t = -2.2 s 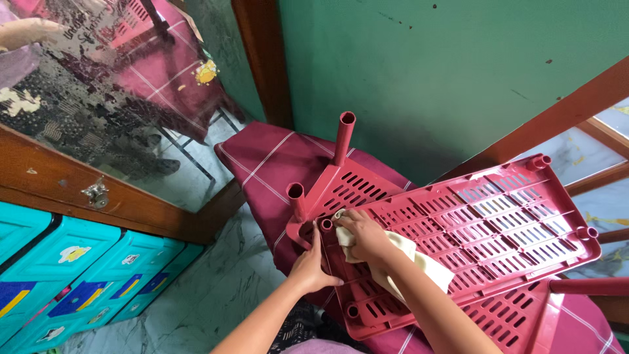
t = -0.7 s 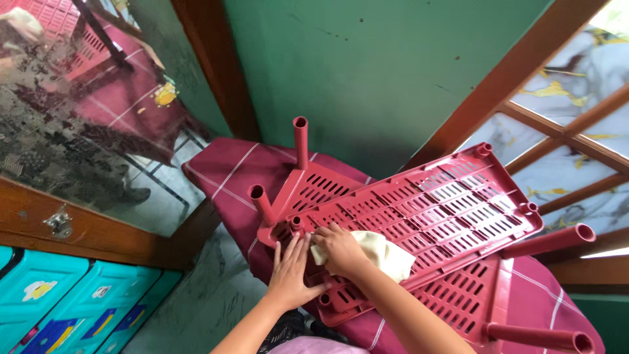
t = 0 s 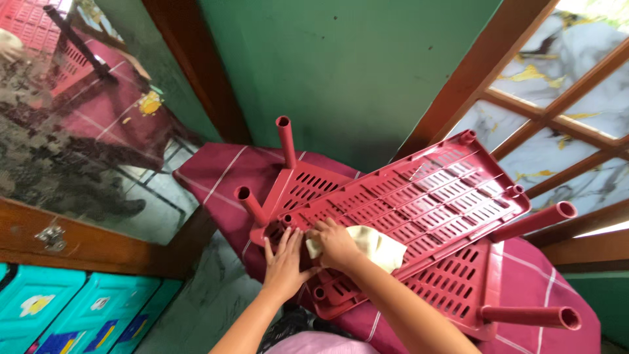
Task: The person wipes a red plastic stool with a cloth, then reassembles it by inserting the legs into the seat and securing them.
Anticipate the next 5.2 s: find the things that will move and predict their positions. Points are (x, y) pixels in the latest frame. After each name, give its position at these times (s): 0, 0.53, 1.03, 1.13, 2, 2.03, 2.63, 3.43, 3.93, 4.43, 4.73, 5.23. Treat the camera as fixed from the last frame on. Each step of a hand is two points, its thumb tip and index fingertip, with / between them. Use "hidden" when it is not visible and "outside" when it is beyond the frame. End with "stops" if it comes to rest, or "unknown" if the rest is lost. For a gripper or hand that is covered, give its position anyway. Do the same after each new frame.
pale yellow cloth: (371, 246) (376, 257) (378, 253) (377, 253) (385, 266) (384, 266) (383, 272) (404, 280) (414, 282) (390, 243) (397, 244) (387, 241)
left hand: (318, 272)/(299, 232) (314, 274)/(299, 234) (316, 278)/(301, 234) (315, 275)/(301, 233) (314, 277)/(302, 235) (313, 277)/(302, 234) (307, 273)/(309, 240) (306, 274)/(315, 245) (307, 274)/(316, 245) (336, 278)/(320, 239) (337, 287)/(320, 236) (338, 286)/(324, 238)
right hand: (325, 255)/(312, 237) (333, 276)/(316, 259) (340, 261)/(322, 248) (340, 271)/(321, 252) (343, 281)/(332, 268) (342, 282)/(331, 270) (350, 310)/(328, 293) (367, 302)/(355, 295) (381, 306)/(366, 287) (334, 231)/(327, 206) (335, 231)/(332, 213) (328, 223)/(320, 206)

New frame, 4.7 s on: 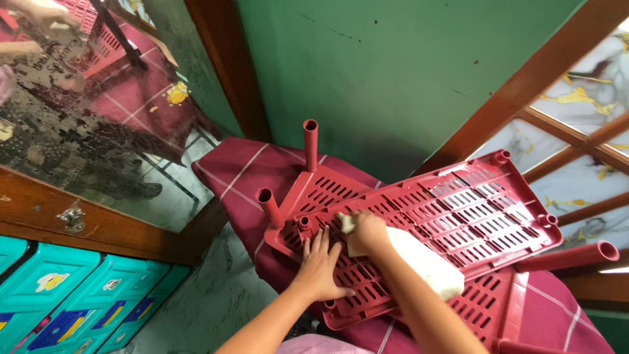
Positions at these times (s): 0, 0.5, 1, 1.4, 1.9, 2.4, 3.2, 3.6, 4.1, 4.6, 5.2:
pale yellow cloth: (418, 259) (408, 254) (411, 245) (415, 249) (402, 248) (404, 249) (411, 234) (410, 255) (416, 254) (409, 255) (418, 262)
right hand: (354, 237)/(351, 219) (347, 229)/(340, 210) (360, 225)/(353, 208) (363, 219)/(361, 203) (338, 233)/(323, 212) (354, 228)/(344, 211) (361, 220)/(352, 215) (382, 243)/(374, 226) (372, 252)/(357, 236) (364, 254)/(343, 240) (375, 269)/(355, 251)

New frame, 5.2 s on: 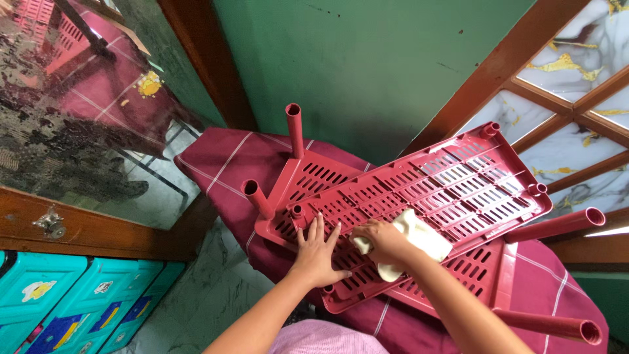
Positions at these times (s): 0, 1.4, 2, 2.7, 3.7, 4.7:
pale yellow cloth: (413, 240) (418, 243) (448, 272) (440, 273) (433, 280) (442, 289)
left hand: (348, 278)/(337, 223) (346, 277)/(345, 234) (362, 299)/(356, 234) (356, 299)/(352, 232) (356, 301)/(346, 229) (359, 302)/(358, 235)
right hand: (371, 250)/(351, 235) (387, 240)/(370, 223) (392, 253)/(385, 236) (381, 255)/(372, 239) (376, 271)/(360, 253) (403, 281)/(398, 254)

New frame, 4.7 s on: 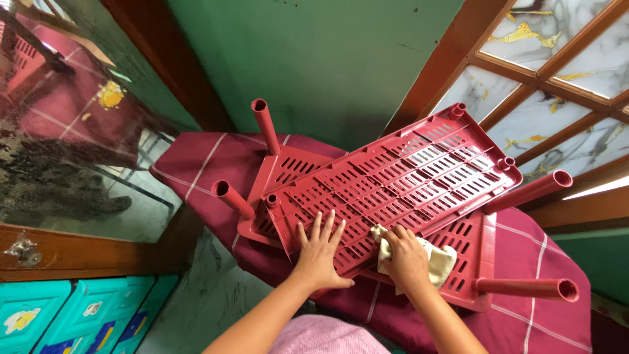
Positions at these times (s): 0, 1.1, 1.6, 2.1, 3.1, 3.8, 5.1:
pale yellow cloth: (427, 261) (426, 270) (429, 270) (432, 268) (428, 270) (417, 265) (412, 258)
left hand: (349, 285)/(341, 219) (347, 284)/(340, 221) (345, 285)/(339, 222) (361, 283)/(350, 223) (360, 276)/(350, 224) (356, 280)/(349, 226) (359, 281)/(351, 228)
right hand: (390, 258)/(382, 233) (383, 285)/(372, 258) (386, 265)/(383, 255) (390, 268)/(385, 250) (418, 262)/(409, 237) (408, 244)/(407, 229) (403, 224)/(396, 204)

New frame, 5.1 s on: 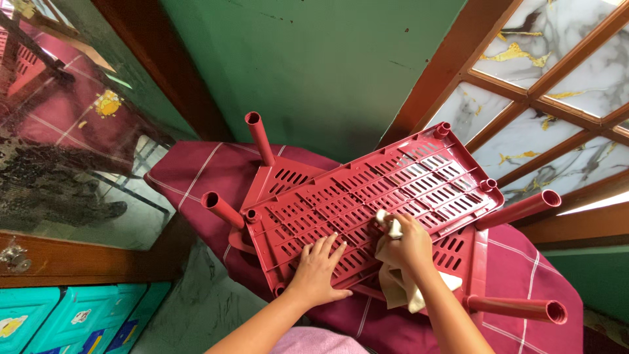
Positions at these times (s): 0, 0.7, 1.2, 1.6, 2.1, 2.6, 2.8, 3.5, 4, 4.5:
pale yellow cloth: (403, 273) (413, 275) (413, 272) (415, 272) (410, 272) (409, 275) (412, 271) (406, 271) (408, 260) (421, 269)
left hand: (349, 296)/(342, 242) (349, 291)/(336, 237) (348, 291)/(335, 236) (347, 291)/(336, 236) (346, 292)/(334, 238) (346, 292)/(337, 235) (346, 291)/(337, 235) (346, 290)/(337, 234) (343, 294)/(332, 225) (345, 293)/(334, 225)
right hand: (395, 239)/(388, 218) (363, 252)/(355, 235) (367, 241)/(357, 227) (368, 243)/(356, 228) (364, 243)/(352, 229) (376, 240)/(368, 228) (371, 234)/(367, 222) (396, 230)/(392, 217) (376, 222)/(367, 210) (401, 242)/(403, 235)

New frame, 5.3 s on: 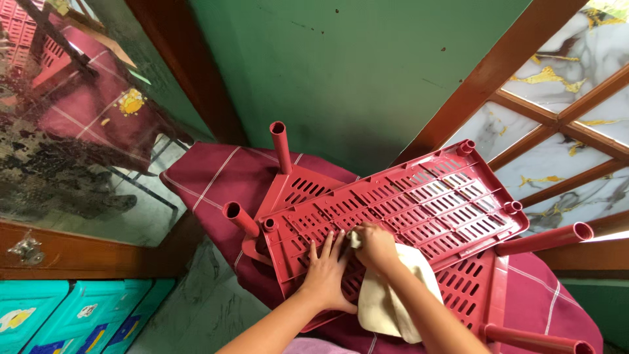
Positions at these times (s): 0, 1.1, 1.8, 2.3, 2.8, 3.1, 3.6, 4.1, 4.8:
pale yellow cloth: (396, 291) (406, 283) (393, 275) (395, 274) (397, 275) (398, 272) (402, 266) (380, 260) (379, 265)
left hand: (354, 313)/(348, 244) (356, 312)/(347, 243) (348, 295)/(325, 229) (348, 295)/(327, 231) (349, 296)/(328, 231) (348, 295)/(328, 230) (349, 298)/(329, 237) (342, 299)/(324, 245) (340, 299)/(327, 236)
right hand: (362, 245)/(354, 233) (368, 234)/(367, 226) (358, 241)/(338, 226) (360, 232)/(343, 218) (369, 226)/(361, 217) (380, 224)/(372, 208) (368, 215)/(374, 208) (338, 228)/(335, 218) (360, 227)/(352, 211)

